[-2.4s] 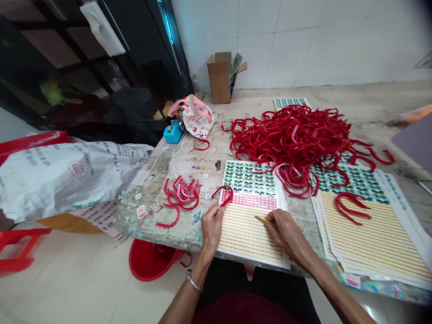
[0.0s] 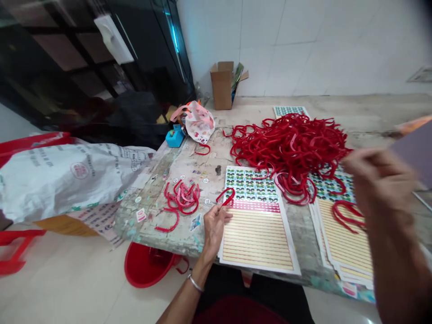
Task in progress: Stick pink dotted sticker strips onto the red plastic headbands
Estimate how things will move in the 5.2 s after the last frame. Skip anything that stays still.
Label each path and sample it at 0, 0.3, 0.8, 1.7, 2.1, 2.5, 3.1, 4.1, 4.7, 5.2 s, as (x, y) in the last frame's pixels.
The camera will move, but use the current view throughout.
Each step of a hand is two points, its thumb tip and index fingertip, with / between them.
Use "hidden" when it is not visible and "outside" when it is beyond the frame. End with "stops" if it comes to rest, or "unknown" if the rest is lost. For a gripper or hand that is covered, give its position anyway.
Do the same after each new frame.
red plastic headband: (228, 191) (248, 183) (237, 171) (245, 196) (246, 202) stops
yellow craft knife: (252, 205) (263, 203) (262, 224) stops
pink dotted sticker strip: hidden (256, 210) (249, 206) (266, 192) (257, 195) (256, 196) (257, 196) (256, 197) (260, 201) (261, 202)
left hand: (228, 205)/(231, 206) (239, 203)/(244, 206) (232, 194)/(238, 195) (242, 214)/(246, 215) (246, 218)/(250, 218) (247, 217)/(251, 217) (247, 216)/(252, 216) (248, 215)/(253, 216) stops

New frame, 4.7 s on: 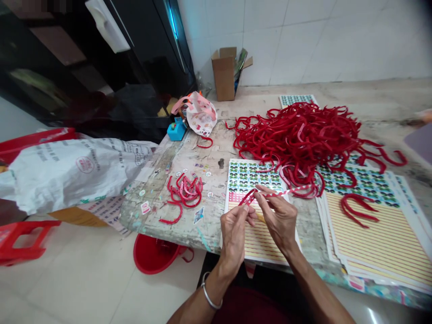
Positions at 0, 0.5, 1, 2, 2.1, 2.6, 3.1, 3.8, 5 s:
red plastic headband: (248, 195) (249, 196) (248, 199) (255, 209) (255, 209) (253, 207) (254, 213) (257, 212) (252, 209)
pink dotted sticker strip: (265, 194) (266, 195) (261, 188) (268, 193) (268, 195) (266, 201) (263, 207) (258, 204) (251, 208)
left hand: (247, 206)/(257, 210) (249, 207)/(259, 211) (245, 211)/(255, 217) (257, 223)/(265, 230) (257, 223)/(263, 233) (257, 224)/(261, 234) (257, 224)/(261, 236) (256, 233)/(262, 238) (252, 230)/(258, 237)
right hand: (259, 197)/(254, 198) (259, 197)/(254, 194) (257, 193)/(255, 193) (260, 207)/(255, 202) (260, 206)/(255, 204) (261, 207)/(258, 212) (256, 214)/(251, 212) (252, 224)/(250, 199) (251, 222)/(255, 196)

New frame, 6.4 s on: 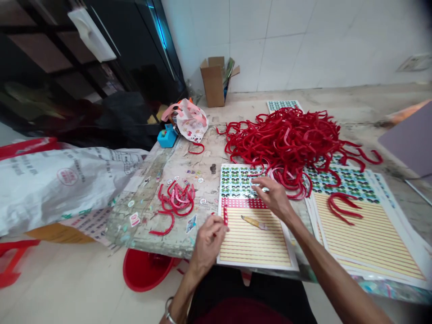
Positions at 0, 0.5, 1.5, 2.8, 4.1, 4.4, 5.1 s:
red plastic headband: (225, 216) (192, 196) (202, 204) stops
red plastic headband: hidden (265, 159) (258, 205) (217, 185) (219, 185) (219, 188) (234, 181)
yellow craft knife: (254, 222) (254, 222) (254, 222) hidden hidden hidden (262, 213)
left hand: (224, 228)/(229, 234) (208, 207)/(211, 200) (238, 217)/(241, 210) (218, 203)/(221, 204) (219, 203)/(221, 204) (221, 201)/(223, 205) (228, 204)/(233, 205)
right hand: (253, 188)/(249, 184) (270, 162)/(267, 162) (249, 181)/(259, 191) (232, 201)/(230, 204) unknown

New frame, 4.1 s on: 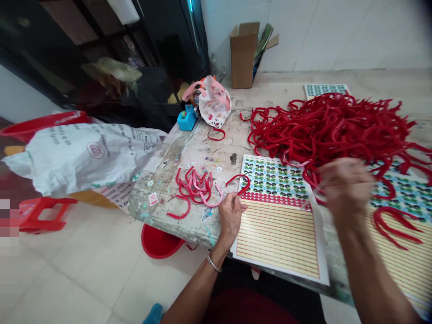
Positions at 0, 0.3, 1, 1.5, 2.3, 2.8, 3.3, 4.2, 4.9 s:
red plastic headband: (240, 177) (242, 181) (271, 178) (278, 187) (272, 203) (271, 204) (273, 207) (266, 206) (266, 207)
yellow craft knife: hidden hidden (296, 218) (292, 223) (285, 231) stops
pink dotted sticker strip: hidden hidden (280, 210) (281, 213) (284, 201) (284, 201) (284, 201) (288, 204) (286, 197)
left hand: (239, 197)/(241, 198) (243, 196)/(245, 200) (260, 205)/(266, 206) (266, 214)/(273, 217) (271, 220)/(277, 228) (273, 221)/(279, 225) (273, 221)/(278, 225) (265, 218)/(270, 231) (267, 221)/(271, 234)

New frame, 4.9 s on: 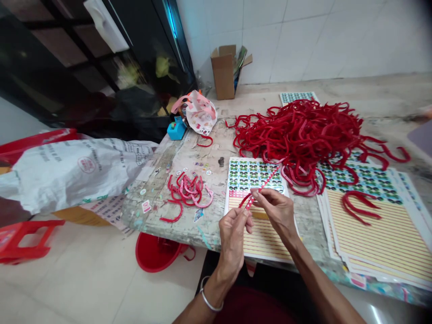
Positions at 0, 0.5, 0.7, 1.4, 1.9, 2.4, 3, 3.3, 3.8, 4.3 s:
red plastic headband: (246, 198) (249, 200) (249, 201) (251, 206) (251, 212) (255, 205) (254, 204) (253, 207) (257, 205) (260, 210)
pink dotted sticker strip: (262, 187) (264, 189) (265, 189) (265, 191) (263, 194) (267, 194) (266, 196) (265, 195) (263, 198) (261, 203)
left hand: (247, 210)/(251, 220) (248, 215)/(253, 225) (248, 215)/(252, 227) (248, 221)/(256, 225) (249, 210)/(261, 215) (257, 214)/(265, 221) (259, 216)/(261, 226) (255, 217)/(255, 233) (257, 218)/(262, 228) (258, 230)/(266, 231)
right hand: (255, 195)/(254, 194) (259, 196)/(259, 197) (258, 198)/(257, 200) (259, 198)/(260, 201) (257, 202)/(258, 205) (261, 201)/(259, 205) (262, 203)/(258, 202) (258, 206)/(255, 206) (259, 215)/(259, 197) (259, 222)/(258, 195)

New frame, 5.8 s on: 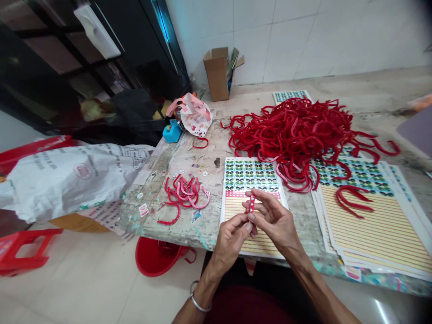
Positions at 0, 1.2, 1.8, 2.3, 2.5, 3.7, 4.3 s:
red plastic headband: (252, 205) (207, 183) stops
red plastic headband: hidden (288, 166) (295, 177) (263, 180) (261, 178) (221, 175) (221, 176)
yellow craft knife: (260, 214) (260, 214) (260, 214) (260, 214) (260, 214) (237, 194) (236, 195)
left hand: (251, 225)/(260, 224) (211, 194)/(208, 184) (268, 201)/(270, 198) (245, 201)/(255, 204) (246, 205)/(252, 208) (224, 193)/(226, 193) (224, 193)/(226, 194)
right hand: (251, 215)/(254, 193) (282, 172)/(284, 176) (298, 178)/(295, 181) (282, 198)/(278, 208) (279, 195)/(271, 202) (232, 190)/(233, 193) (232, 192)/(233, 194)

